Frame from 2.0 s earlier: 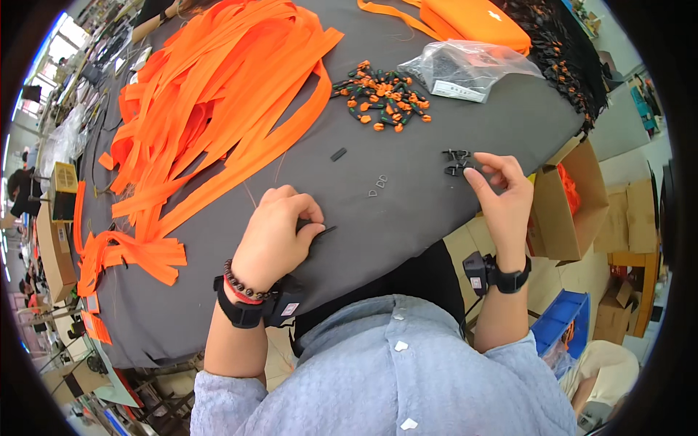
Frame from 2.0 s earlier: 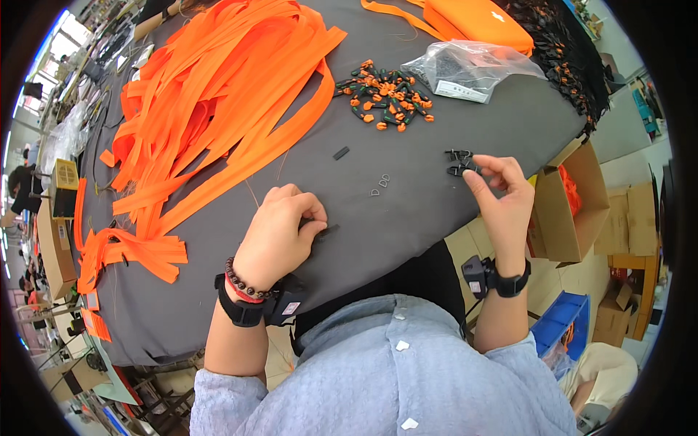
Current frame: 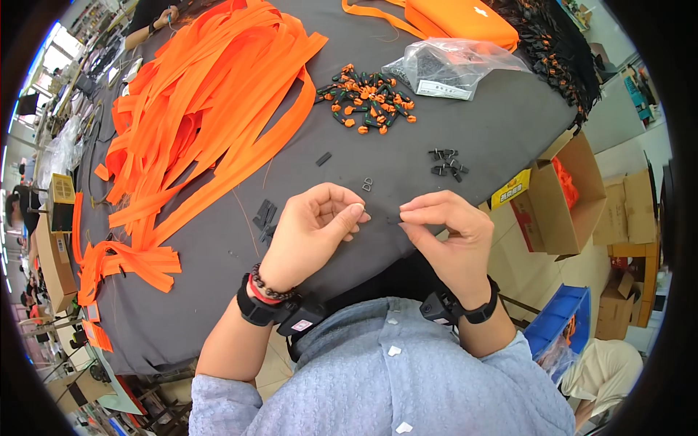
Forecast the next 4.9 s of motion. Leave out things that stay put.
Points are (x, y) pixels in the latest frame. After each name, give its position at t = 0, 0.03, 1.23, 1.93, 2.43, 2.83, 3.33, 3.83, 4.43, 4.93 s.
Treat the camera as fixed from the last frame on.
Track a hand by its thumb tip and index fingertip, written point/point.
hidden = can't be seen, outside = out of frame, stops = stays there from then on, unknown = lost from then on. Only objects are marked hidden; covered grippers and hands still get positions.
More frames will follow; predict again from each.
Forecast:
black zipper pull tab: (395, 221) (395, 221) (374, 227) (370, 221) (369, 228) (370, 234) (372, 242) (371, 242) (449, 171) hidden
small metal D-ring: (364, 209) (365, 209) (369, 226) (367, 219) (367, 227) (367, 233) (367, 240) (370, 238) hidden hidden
left hand: (360, 209)/(360, 208) (360, 210)/(362, 207) (360, 224)/(372, 219) (359, 219)/(369, 213) (361, 231)/(368, 221) (368, 234)/(373, 223) (358, 236)/(369, 229) (364, 241)/(369, 235) (309, 204)/(308, 197) (313, 244)/(307, 237)
right hand: (408, 223)/(406, 215) (408, 224)/(407, 216) (385, 229)/(382, 222) (381, 224)/(377, 219) (379, 230)/(378, 226) (379, 234)/(376, 231) (381, 239)/(382, 225) (380, 245)/(378, 238) (450, 179)/(449, 176) (430, 185)/(434, 177)

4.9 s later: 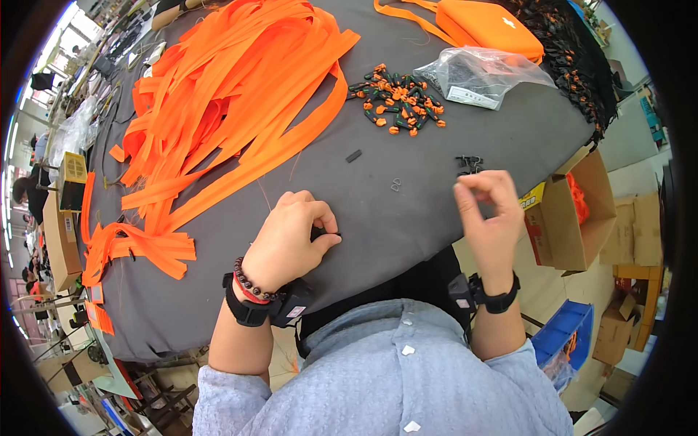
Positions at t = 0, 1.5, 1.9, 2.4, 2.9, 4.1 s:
black zipper pull tab: (334, 234) (393, 199) (411, 202) (400, 209) (401, 216) (396, 222)
small metal D-ring: (395, 187) (379, 210) (380, 210) (382, 210) (389, 213) (388, 217)
left hand: (336, 240)/(330, 233) (373, 216)/(375, 205) (376, 207)/(377, 200) (371, 212)/(379, 207) (374, 214)/(382, 209) (383, 220)/(382, 213)
right hand: (457, 190)/(461, 183) (402, 207)/(400, 197) (422, 213)/(416, 200) (412, 217)/(412, 204) (414, 221)/(413, 211) (405, 229)/(399, 218)

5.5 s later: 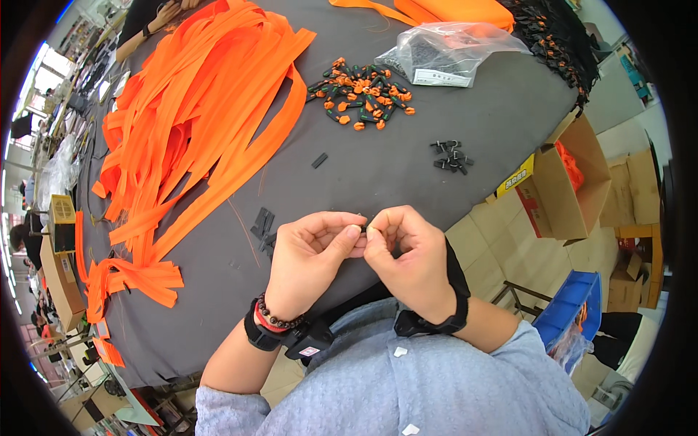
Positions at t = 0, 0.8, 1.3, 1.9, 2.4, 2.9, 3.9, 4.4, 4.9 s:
black zipper pull tab: (364, 229) hidden hidden hidden hidden (360, 227) (358, 242) (363, 242) (369, 242)
left hand: (356, 229)/(361, 220) (358, 232)/(363, 222) (345, 232)/(347, 217) (344, 229)/(348, 215) (347, 228)/(350, 220) (352, 229)/(353, 223) (352, 235)/(358, 242) (354, 234)/(362, 239) (359, 239)/(367, 244)
right hand: (368, 236)/(374, 232) (368, 233)/(366, 231) (352, 231)/(362, 230) (351, 230)/(359, 229) (359, 232)/(360, 234) (366, 232)/(361, 230) (361, 248)/(362, 233) (369, 247)/(369, 232) (375, 247)/(371, 233)

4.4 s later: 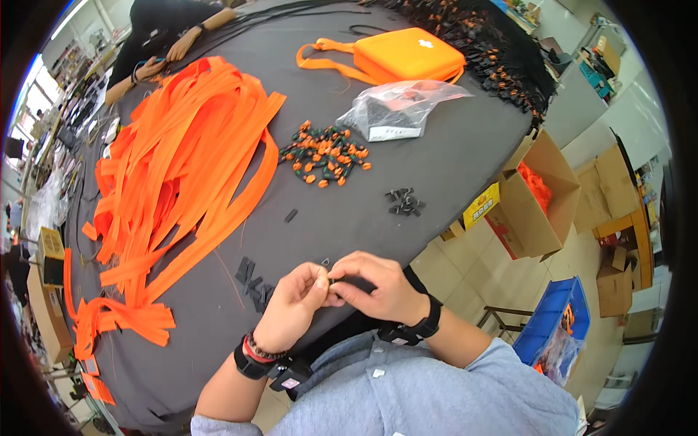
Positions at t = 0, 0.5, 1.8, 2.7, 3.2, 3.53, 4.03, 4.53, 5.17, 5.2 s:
black zipper pull tab: hidden hidden (303, 284) hidden hidden (332, 254) (313, 248) stops
left hand: (325, 275)/(333, 279) (329, 279)/(336, 283) (303, 289)/(295, 282) (335, 265)/(330, 254) (332, 266)/(325, 262) (325, 258)/(328, 252) (310, 250)/(314, 242) stops
right hand: (338, 285)/(337, 272) (343, 285)/(339, 273) (331, 259)/(331, 251) (360, 237)/(357, 235) (356, 246)/(353, 241) (340, 254)/(336, 247) (321, 250)/(322, 247) stops

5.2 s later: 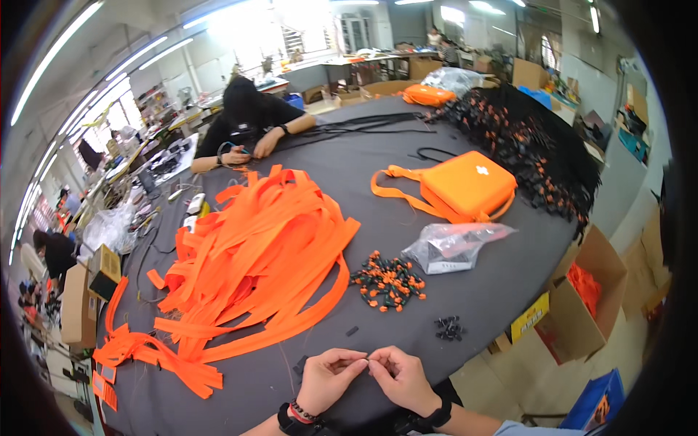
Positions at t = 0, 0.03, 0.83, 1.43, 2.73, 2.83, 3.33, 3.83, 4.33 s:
left hand: (362, 363)/(363, 355) (363, 363)/(364, 355) (372, 359)/(374, 353) (377, 360)/(380, 356) (380, 364)/(383, 357) (378, 365)/(382, 358) (356, 357)/(365, 350) (357, 360)/(367, 354) (361, 363)/(363, 354)
right hand: (372, 364)/(371, 360) (373, 364)/(372, 360) (378, 355)/(377, 355) (381, 361)/(378, 361) (387, 355)/(389, 359) (385, 356)/(387, 360) (381, 356)/(375, 344) (376, 363)/(370, 351) (381, 366)/(381, 364)

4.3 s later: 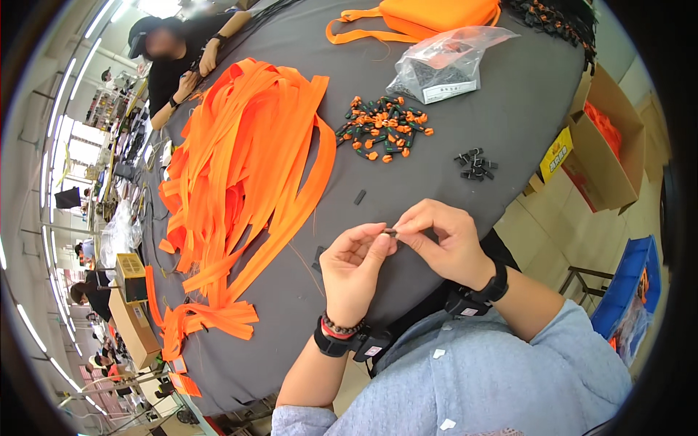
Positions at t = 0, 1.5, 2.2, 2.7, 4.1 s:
black zipper pull tab: (392, 233) (393, 247) stops
small metal D-ring: (385, 231) (387, 245) stops
left hand: (381, 238)/(381, 226) (376, 244)/(384, 232) (377, 248)/(379, 237) (379, 250)/(380, 237) (384, 254)/(383, 241)
right hand: (404, 235)/(403, 233) (409, 252)/(403, 247) (406, 251)/(406, 241) (407, 256)/(406, 246) (415, 256)/(409, 250)

